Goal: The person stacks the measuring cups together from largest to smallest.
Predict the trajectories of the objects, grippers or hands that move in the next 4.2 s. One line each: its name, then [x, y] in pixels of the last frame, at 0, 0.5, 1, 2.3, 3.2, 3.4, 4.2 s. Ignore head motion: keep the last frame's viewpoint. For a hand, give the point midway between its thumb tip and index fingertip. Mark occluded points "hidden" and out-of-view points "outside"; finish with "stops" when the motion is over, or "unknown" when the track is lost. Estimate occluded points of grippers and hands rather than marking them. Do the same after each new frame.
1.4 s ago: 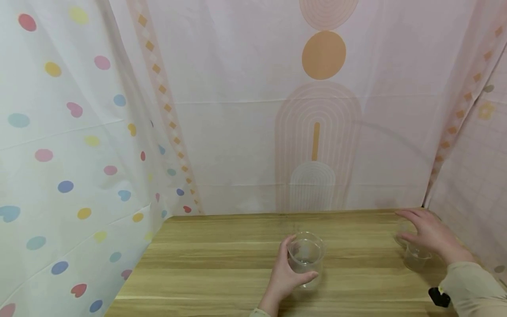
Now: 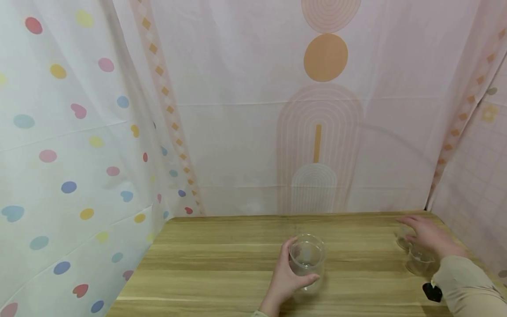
medium clear measuring cup: [408, 238] [408, 238] [405, 237] [386, 235] [373, 238] [370, 239] [362, 239]
right hand: [388, 228] [388, 229] [386, 230] [370, 227] [357, 231] [355, 232] [350, 232]

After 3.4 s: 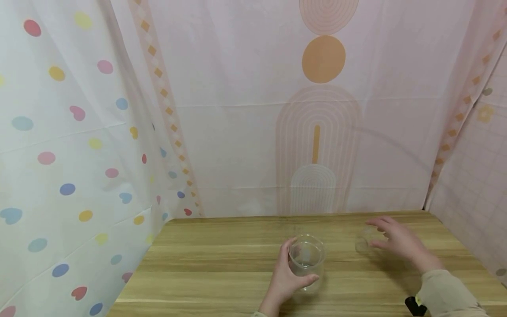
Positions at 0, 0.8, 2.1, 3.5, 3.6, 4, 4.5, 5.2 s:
medium clear measuring cup: [369, 239] [361, 239] [355, 234] [343, 226] [342, 226] [337, 225] [331, 226] [321, 232]
right hand: [354, 232] [349, 232] [343, 231] [333, 224] [332, 223] [328, 223] [322, 224] [311, 228]

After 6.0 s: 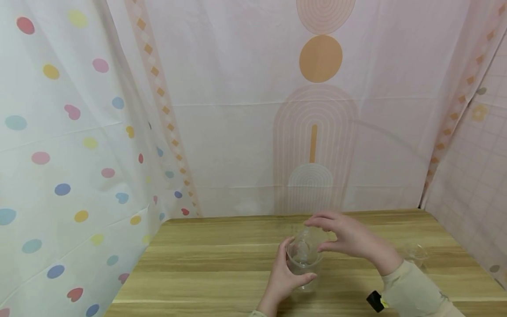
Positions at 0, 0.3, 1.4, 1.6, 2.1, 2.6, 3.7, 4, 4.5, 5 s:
medium clear measuring cup: [309, 240] [306, 245] [304, 252] [304, 252] [303, 252] [303, 253] [302, 255] stops
right hand: [300, 236] [296, 240] [290, 247] [290, 247] [291, 247] [289, 248] [287, 253] stops

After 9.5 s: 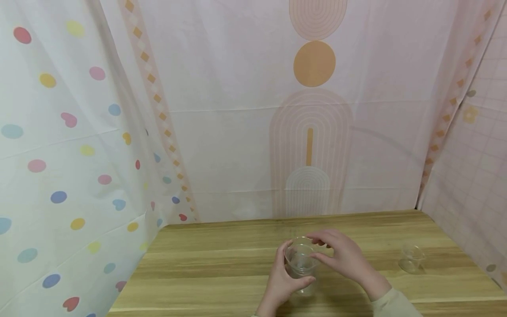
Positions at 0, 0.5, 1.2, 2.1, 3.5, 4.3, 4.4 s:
right hand: [297, 244] [308, 241] [326, 242] [351, 242] [380, 249] [384, 247] [384, 247]

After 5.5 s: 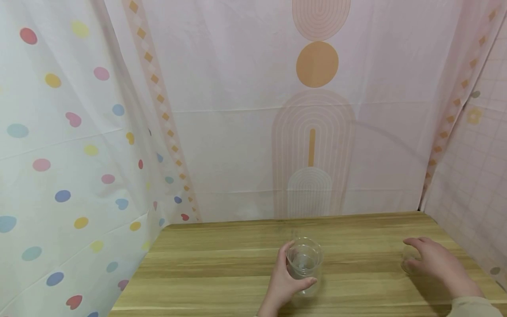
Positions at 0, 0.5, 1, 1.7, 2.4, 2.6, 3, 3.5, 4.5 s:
small clear measuring cup: [412, 259] [411, 258] [408, 258] [391, 258] [376, 256] [372, 255] [367, 254] [359, 250] [348, 242]
right hand: [391, 250] [392, 251] [389, 253] [374, 252] [362, 250] [358, 250] [353, 248] [348, 243] [338, 238]

